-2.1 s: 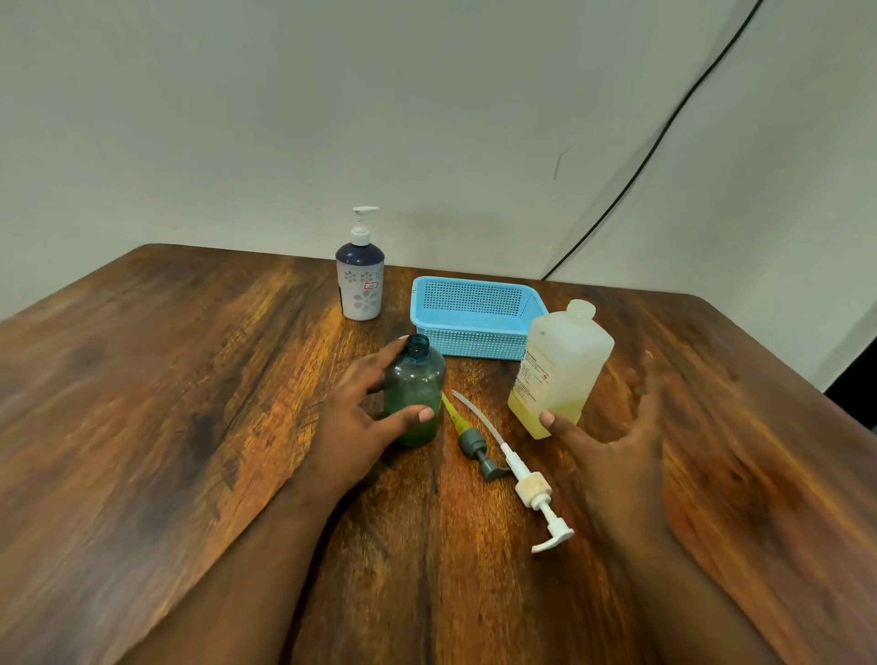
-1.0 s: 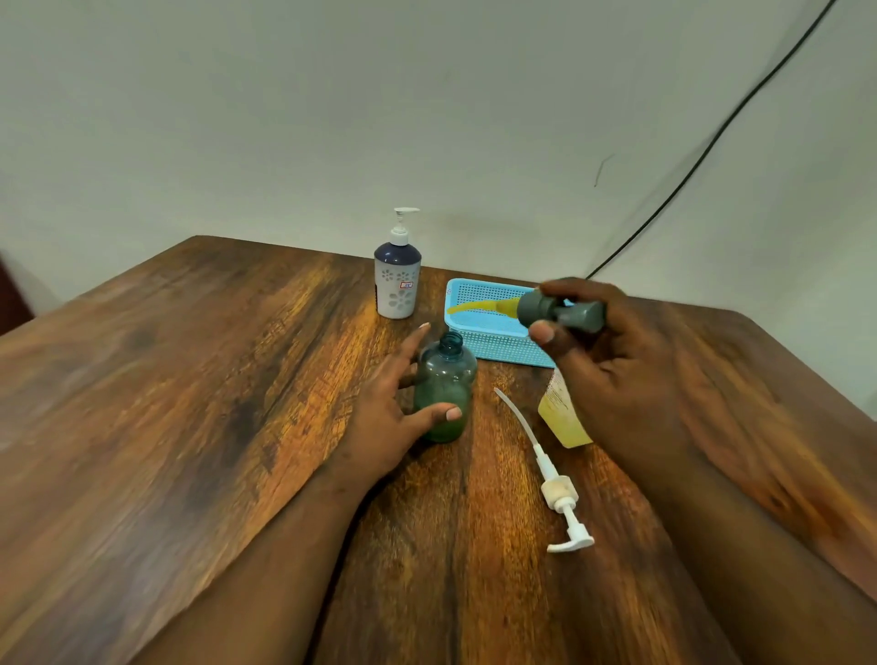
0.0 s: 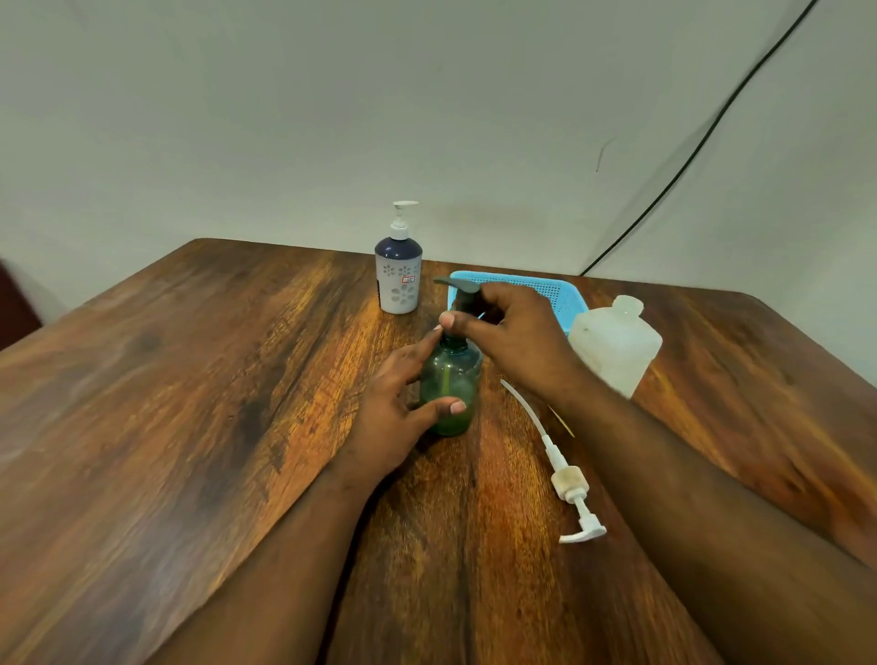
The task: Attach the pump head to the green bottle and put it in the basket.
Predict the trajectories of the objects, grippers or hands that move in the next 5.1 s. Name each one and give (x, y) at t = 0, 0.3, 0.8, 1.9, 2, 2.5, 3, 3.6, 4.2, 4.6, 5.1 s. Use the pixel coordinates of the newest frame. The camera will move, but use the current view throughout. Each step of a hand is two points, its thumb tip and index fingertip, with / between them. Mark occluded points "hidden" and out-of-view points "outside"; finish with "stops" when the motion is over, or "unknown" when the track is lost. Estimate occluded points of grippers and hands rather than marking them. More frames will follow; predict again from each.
dark green pump head: (466, 302) (461, 309) (460, 320) stops
left hand: (457, 401)/(437, 324) (456, 400)/(435, 325) (454, 404)/(437, 329) (459, 401)/(440, 326) (459, 401)/(439, 326) (461, 400)/(438, 325) (462, 401)/(439, 329) (464, 411)/(445, 352) (467, 415)/(452, 345) (471, 409)/(456, 346) (479, 391)/(440, 337)
right hand: (441, 311)/(446, 303) (442, 320)/(450, 311) (457, 335)/(461, 299) (452, 339)/(472, 310) (457, 334)/(473, 283) (468, 325)/(454, 301) (455, 335)/(446, 309) (438, 339)/(446, 308) (439, 351)/(447, 327) (435, 349)/(450, 324) (430, 335)/(452, 325)

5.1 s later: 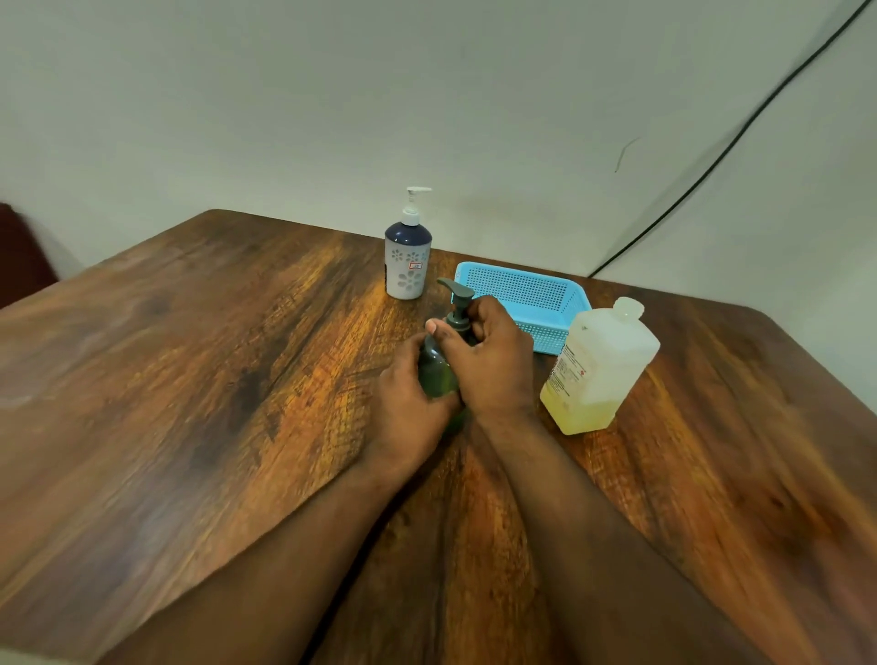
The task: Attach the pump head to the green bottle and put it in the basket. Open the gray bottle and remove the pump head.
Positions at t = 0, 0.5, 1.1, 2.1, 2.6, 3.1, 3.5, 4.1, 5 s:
green translucent bottle: (438, 374) (445, 380) (446, 381) (571, 235) (558, 290) stops
dark green pump head: (459, 313) (456, 315) (461, 316) (594, 172) (575, 245) stops
gray bottle with navy top: (407, 261) (407, 261) (407, 261) (407, 261) (407, 261) (407, 261) (407, 261) (405, 262) (458, 403)
all-white pump head: (411, 214) (411, 214) (411, 214) (411, 214) (411, 214) (411, 214) (411, 214) (406, 222) (472, 336)
left hand: (471, 381)/(438, 324) (455, 403)/(452, 349) (462, 400)/(448, 334) (449, 404)/(491, 347) (452, 406)/(491, 350) (456, 405)/(474, 360) (401, 373)/(417, 323) (400, 370)/(396, 331) (454, 438)/(456, 344)
right hand: (428, 320)/(450, 313) (455, 338)/(438, 303) (443, 339)/(447, 309) (574, 203)/(584, 185) (561, 262)/(567, 249) (581, 253)/(585, 225) (503, 207)/(508, 182) (402, 208)/(407, 185) (475, 300)/(475, 288)

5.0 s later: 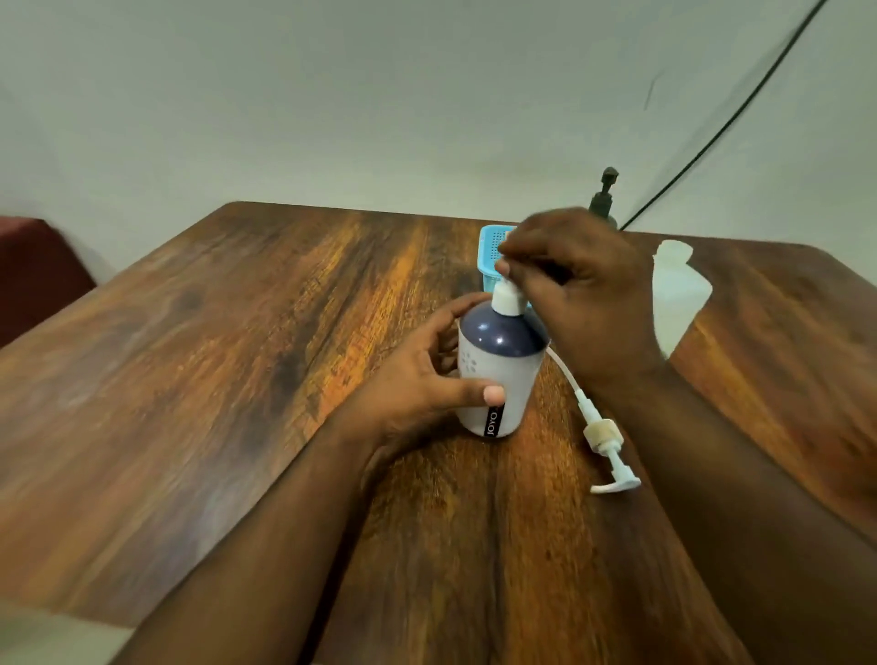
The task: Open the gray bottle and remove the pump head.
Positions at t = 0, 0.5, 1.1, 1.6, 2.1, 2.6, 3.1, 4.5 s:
all-white pump head: (508, 295) (504, 304) (504, 318) (491, 300) (494, 302) (493, 303) (497, 301) (639, 163)
left hand: (498, 402)/(490, 307) (497, 397)/(484, 326) (495, 394)/(493, 332) (449, 326)/(469, 315) (475, 370)/(467, 316) (465, 371)/(467, 328) (477, 371)/(473, 331) (483, 396)/(488, 342)
right hand: (509, 256)/(507, 242) (491, 314)/(506, 285) (540, 307)/(540, 278) (502, 330)/(510, 300) (510, 306)/(509, 276) (537, 303)/(532, 271) (495, 310)/(499, 282) (614, 178)/(642, 138)

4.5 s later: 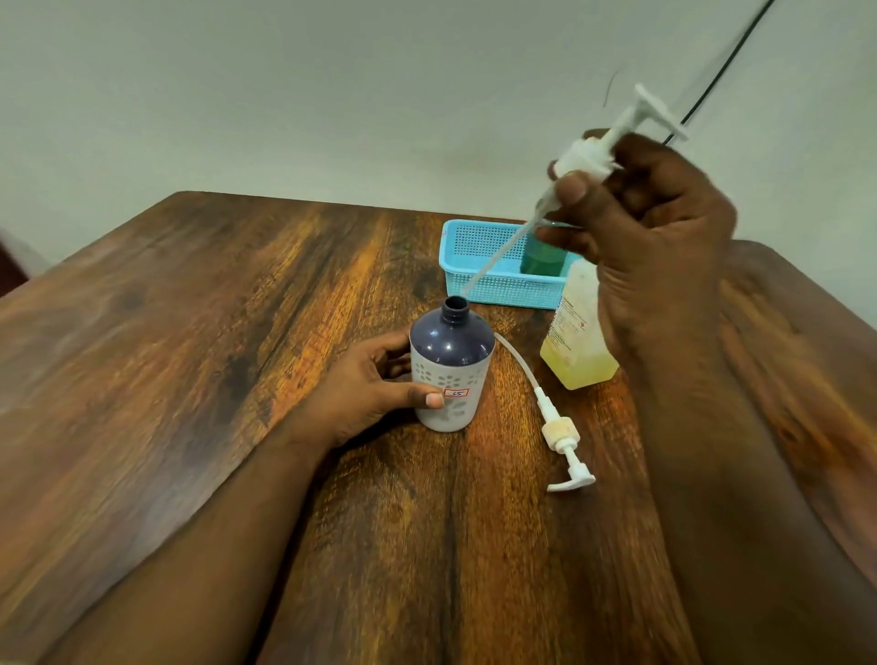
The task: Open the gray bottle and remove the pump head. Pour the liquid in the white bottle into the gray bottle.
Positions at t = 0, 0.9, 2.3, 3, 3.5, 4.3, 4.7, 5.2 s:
gray bottle with navy top: (451, 366) (427, 368) stops
all-white pump head: (585, 163) (485, 446) (457, 432) stops
white translucent rectangular bottle: (580, 333) (580, 333) (595, 317) (535, 302) (502, 295) (501, 290) stops
left hand: (439, 399)/(445, 343) (409, 401)/(427, 345) (416, 395)/(426, 326) (417, 393)/(428, 318) stops
right hand: (561, 178)/(589, 137) (494, 446)/(451, 425) (558, 350)/(617, 306) (529, 352)/(583, 273) (542, 344)/(559, 254) (547, 337)/(554, 244) stops

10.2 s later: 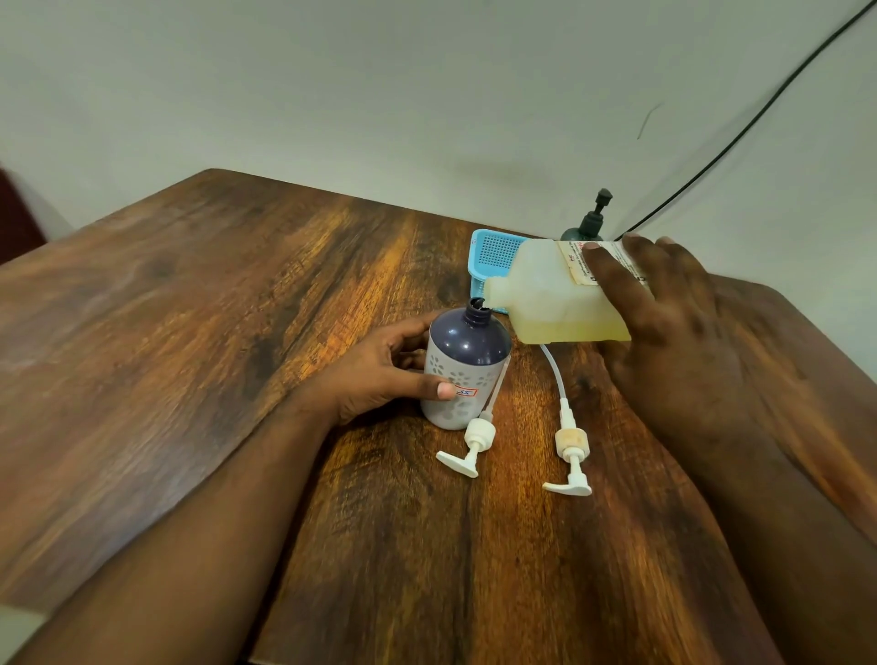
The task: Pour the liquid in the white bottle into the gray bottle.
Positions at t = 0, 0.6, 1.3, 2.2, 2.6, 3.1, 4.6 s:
white translucent rectangular bottle: (566, 291) (565, 290) (565, 290) (565, 290) (565, 289) (565, 289) (557, 321)
right hand: (585, 334)/(596, 249) (585, 336)/(595, 249) (587, 334)/(596, 249) (585, 330)/(596, 252) (589, 330)/(597, 247) (590, 329)/(597, 245) (571, 372)/(602, 291)

